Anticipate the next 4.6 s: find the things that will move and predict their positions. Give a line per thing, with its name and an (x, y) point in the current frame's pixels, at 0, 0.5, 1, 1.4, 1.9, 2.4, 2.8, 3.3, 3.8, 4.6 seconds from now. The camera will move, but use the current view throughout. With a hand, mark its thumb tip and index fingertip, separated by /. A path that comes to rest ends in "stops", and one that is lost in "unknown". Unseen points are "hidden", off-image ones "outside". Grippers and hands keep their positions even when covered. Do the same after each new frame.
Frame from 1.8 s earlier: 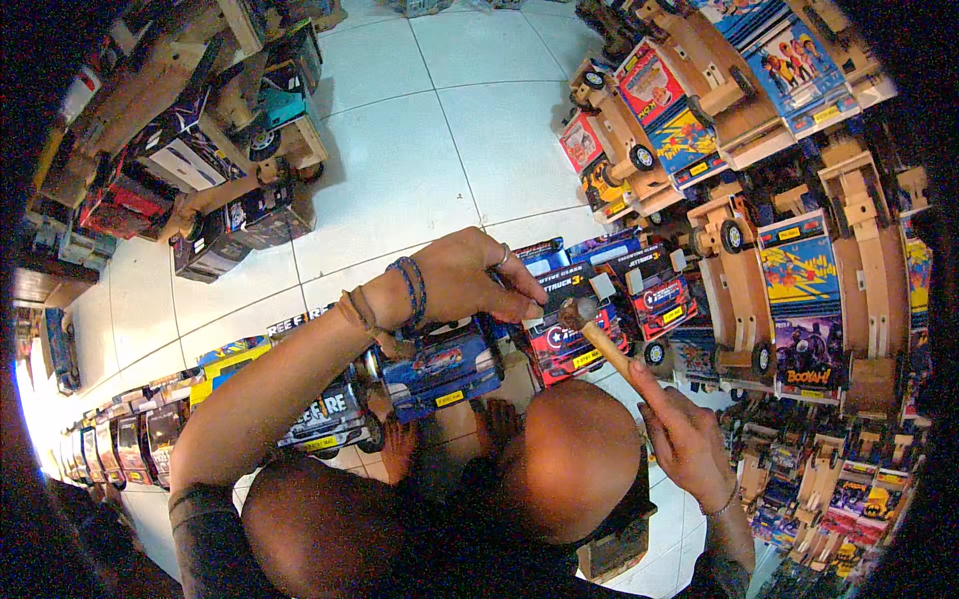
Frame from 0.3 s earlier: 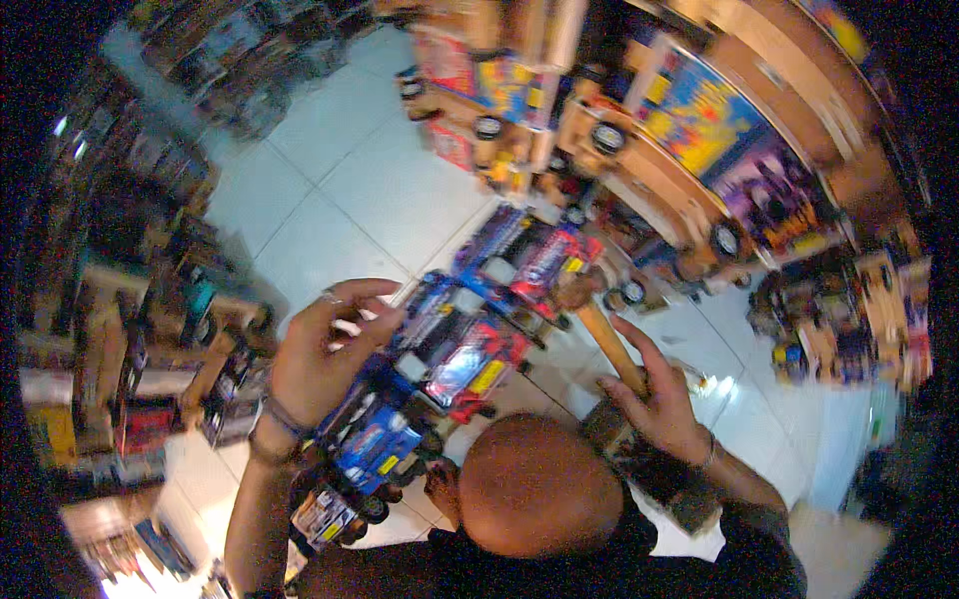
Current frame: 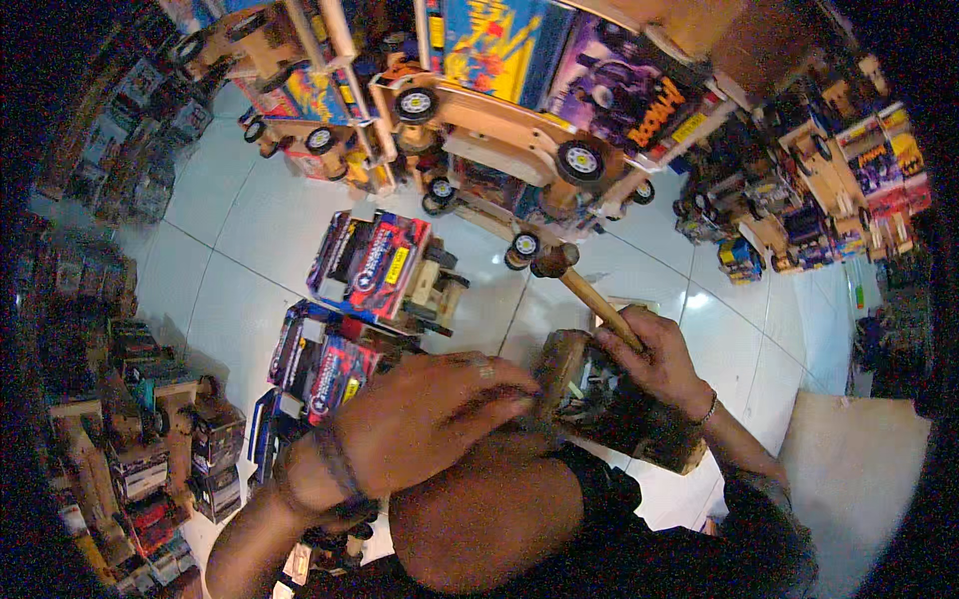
wooden-handled hammer: (596, 304) (642, 341) (642, 342) (644, 339) (642, 320) (407, 247) (285, 307) (271, 346) (278, 361) (357, 337)
small gray toy side mirror: hidden hidden hidden hidden (618, 342) (371, 316) (292, 383) (274, 396) (274, 404) (290, 423)
left hand: (507, 409)/(514, 385) (595, 398)/(593, 392) (600, 389)/(595, 389) (602, 396)/(599, 393) (604, 356)/(594, 330) (371, 343)/(358, 320) (262, 371)/(270, 355) (253, 401)/(257, 383) (256, 409)/(263, 393) (273, 423)/(292, 398)
right hand: (603, 340)/(612, 333) (652, 368)/(657, 359) (646, 365)/(653, 358) (647, 363)/(654, 360) (630, 353)/(637, 340) (405, 348)/(409, 335) (309, 396)/(323, 377) (296, 425)/(301, 419) (290, 435)/(301, 418) (375, 410)/(368, 369)

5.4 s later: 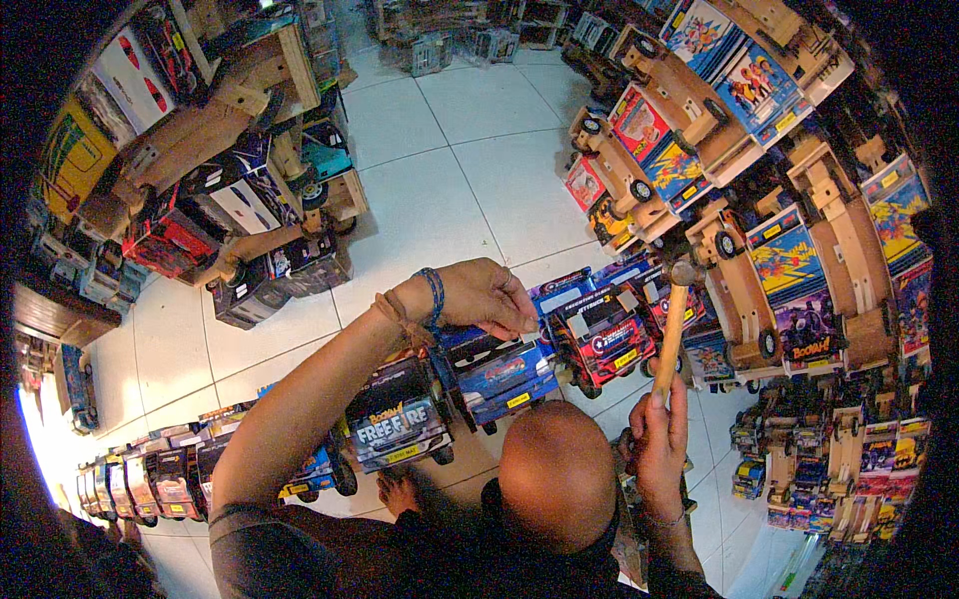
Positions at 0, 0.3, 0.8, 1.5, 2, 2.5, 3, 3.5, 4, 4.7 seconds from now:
wooden-handled hammer: (673, 335) (667, 335) (656, 339) (648, 340) (647, 342) (637, 346) (630, 351) (584, 380) (576, 384) (600, 376)
right hand: (659, 391)/(653, 364) (653, 393)/(651, 365) (643, 396)/(645, 369) (634, 400)/(639, 373) (635, 402)/(641, 372) (629, 408)/(633, 379) (626, 408)/(636, 375) (611, 435)/(608, 384) (614, 440)/(603, 391) (617, 435)/(610, 386)

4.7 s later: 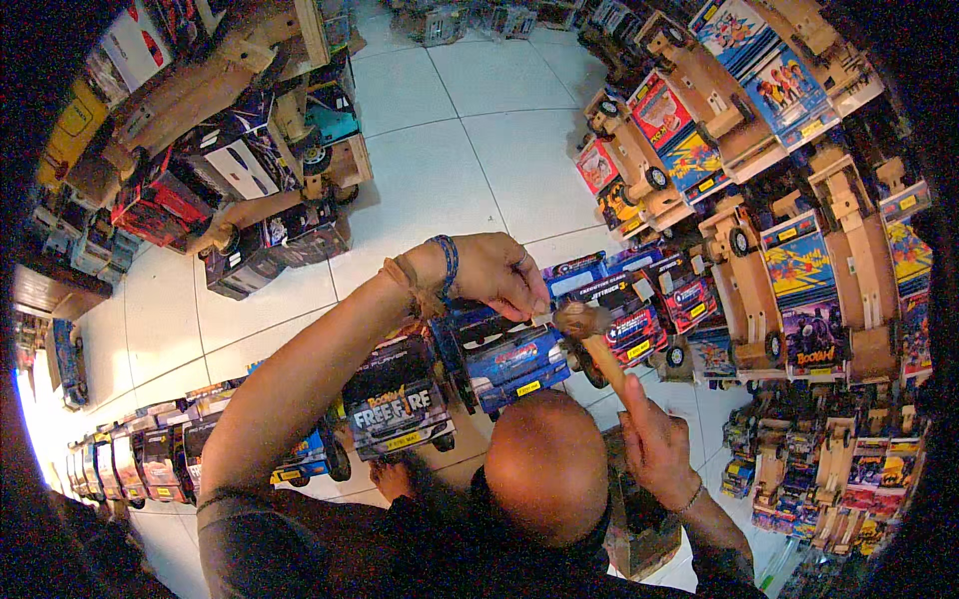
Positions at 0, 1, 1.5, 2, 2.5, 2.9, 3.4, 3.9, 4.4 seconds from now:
wooden-handled hammer: (608, 365) (566, 318) (751, 378) (721, 497) (680, 540) (663, 546) (662, 545) (673, 555) (681, 568)
left hand: (534, 315)/(540, 305) (540, 290)/(526, 285) (668, 290)/(634, 274) (658, 472)/(658, 446) (658, 521)/(659, 516) (617, 533)/(619, 527) (609, 539)/(610, 530) (677, 541)/(674, 538) (636, 555)/(637, 548)
right hand: (621, 427)/(619, 377) (561, 372)/(574, 352) (693, 416)/(704, 398) (702, 503)/(702, 498) (669, 549)/(680, 545) (657, 550)/(663, 546) (653, 550)/(663, 545) (672, 554)/(667, 543) (683, 559)/(675, 552)

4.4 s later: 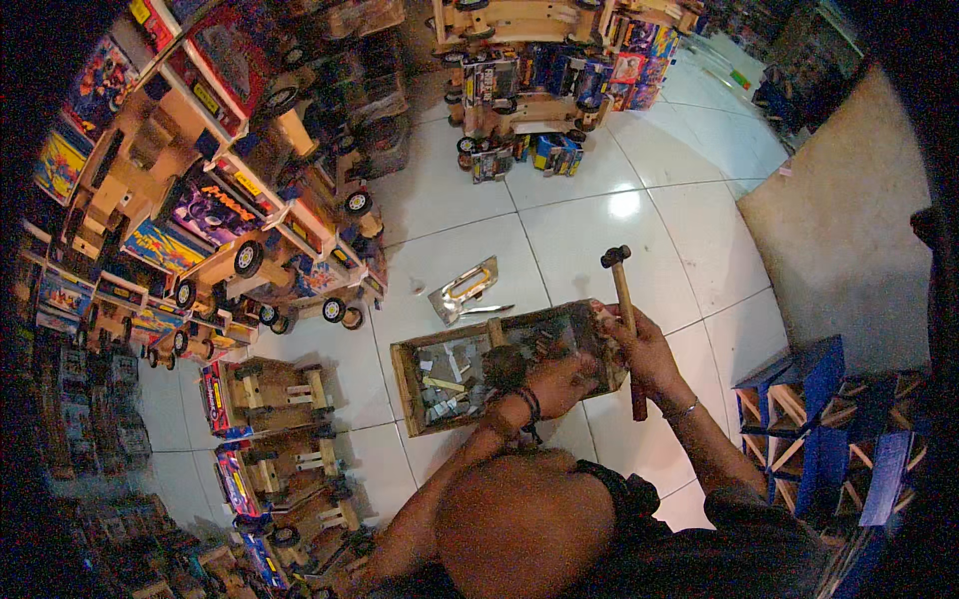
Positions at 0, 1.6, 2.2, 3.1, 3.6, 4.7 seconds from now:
wooden-handled hammer: (626, 313) (253, 491) (212, 504) (214, 477) (230, 480) (262, 491)
small gray toy side mirror: hidden (254, 533) (236, 568) (275, 567) stops
left hand: (587, 371)/(585, 359) (241, 544)/(245, 501) (233, 574)/(234, 557) (269, 571)/(270, 559) stops
right hand: (603, 320)/(600, 315) (274, 539)/(268, 512) (235, 533)/(227, 516) (225, 498)/(222, 470) (242, 506)/(243, 470) (292, 504)/(261, 484)

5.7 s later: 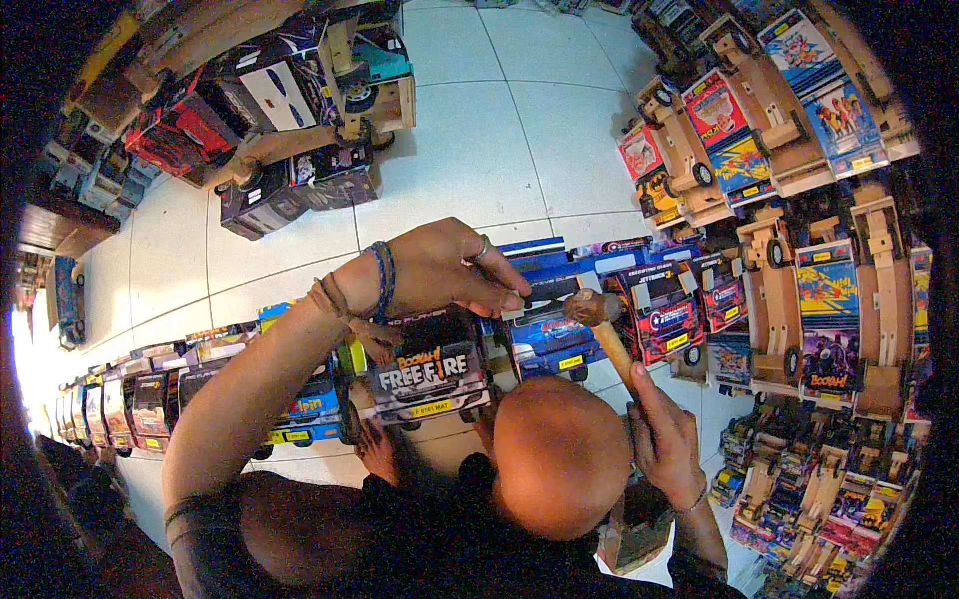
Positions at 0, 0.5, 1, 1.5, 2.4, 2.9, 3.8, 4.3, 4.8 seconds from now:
wooden-handled hammer: (616, 355) (593, 356) (618, 353) (653, 340) (702, 446) (611, 497) (641, 557) (649, 557) (656, 561)
left hand: (517, 310)/(519, 297) (516, 310)/(517, 296) (516, 308)/(519, 295) (505, 300)/(511, 290) (700, 398)/(718, 289) (678, 486)/(697, 451) (606, 453)/(603, 451) (603, 455)/(600, 452) (610, 458)/(620, 449)
right hand: (638, 417)/(633, 365) (623, 423)/(626, 367) (622, 416)/(635, 358) (646, 387)/(670, 337) (683, 456)/(686, 445) (596, 508)/(621, 496) (634, 555)/(650, 548) (647, 551)/(660, 547) (653, 554)/(663, 548)

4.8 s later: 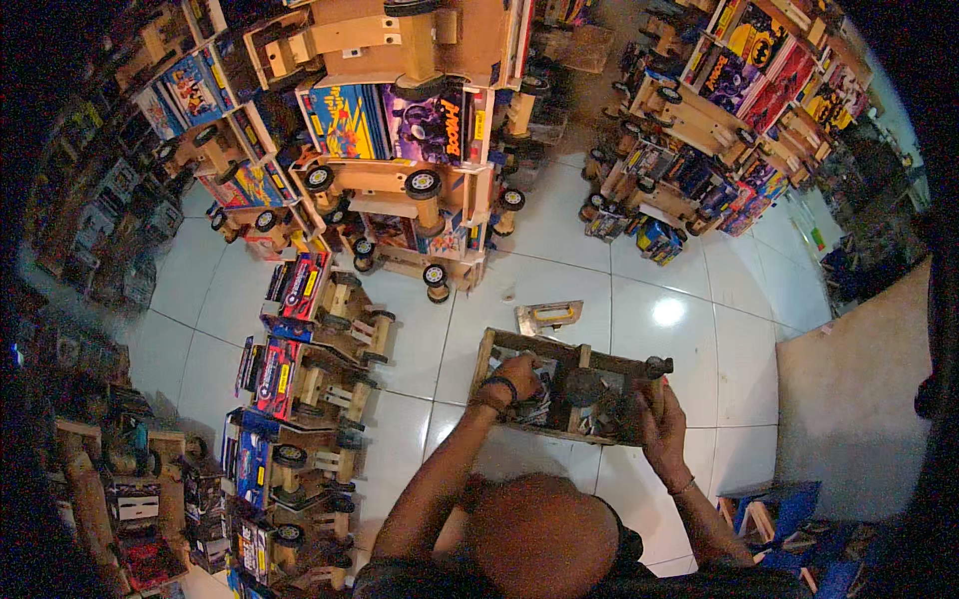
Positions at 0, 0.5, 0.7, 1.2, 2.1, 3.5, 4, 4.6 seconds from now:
wooden-handled hammer: (658, 398) (555, 348) (465, 344) (218, 453) (245, 398) (265, 406) (289, 465) (291, 484)
small gray toy side mirror: hidden (487, 355) (370, 353) (167, 457) (246, 502) (255, 503) stops
left hand: (533, 387)/(532, 370) (479, 375)/(488, 341) (362, 378)/(367, 336) (158, 487)/(159, 450) (236, 501)/(240, 490) (248, 504)/(252, 492) stops
right hand: (644, 400)/(647, 382) (526, 363)/(519, 348) (420, 369)/(415, 351) (199, 470)/(206, 449) (265, 445)/(261, 401) (294, 457)/(284, 408) (323, 487)/(285, 456) (330, 495)/(280, 478)

